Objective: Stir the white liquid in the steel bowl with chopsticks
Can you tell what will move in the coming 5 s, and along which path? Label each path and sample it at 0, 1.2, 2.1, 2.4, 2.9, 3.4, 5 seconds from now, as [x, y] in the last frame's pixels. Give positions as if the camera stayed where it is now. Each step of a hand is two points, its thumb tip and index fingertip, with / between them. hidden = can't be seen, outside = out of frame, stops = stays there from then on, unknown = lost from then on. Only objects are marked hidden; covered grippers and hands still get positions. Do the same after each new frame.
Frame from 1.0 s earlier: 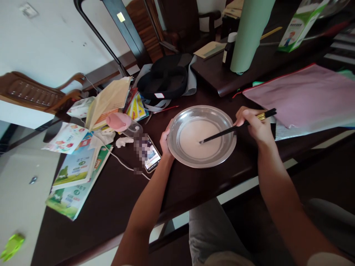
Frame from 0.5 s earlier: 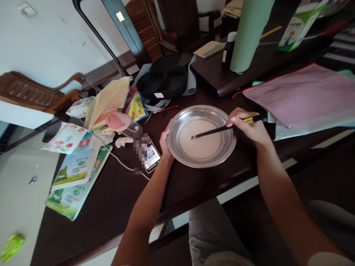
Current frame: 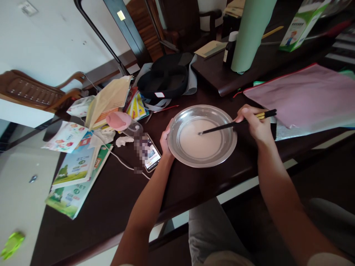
pair of black chopsticks with gold bands: [237, 123] [228, 129] [234, 122] [227, 127] [238, 123] [231, 129] [239, 123]
right hand: [240, 110]/[235, 124] [232, 118]/[229, 127] [238, 112]/[233, 123] [233, 117]/[230, 126] [240, 111]/[236, 124] [234, 116]/[231, 127] [241, 110]/[236, 123]

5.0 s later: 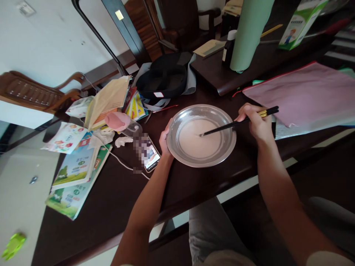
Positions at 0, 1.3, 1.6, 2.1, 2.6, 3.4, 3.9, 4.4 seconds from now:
pair of black chopsticks with gold bands: [239, 123] [226, 125] [227, 128] [233, 121] [233, 128] [226, 128] [235, 123] [231, 129]
right hand: [240, 109]/[235, 123] [230, 117]/[228, 126] [232, 117]/[229, 127] [236, 111]/[232, 123] [235, 115]/[232, 126] [230, 117]/[228, 126] [237, 112]/[233, 124] [234, 116]/[231, 127]

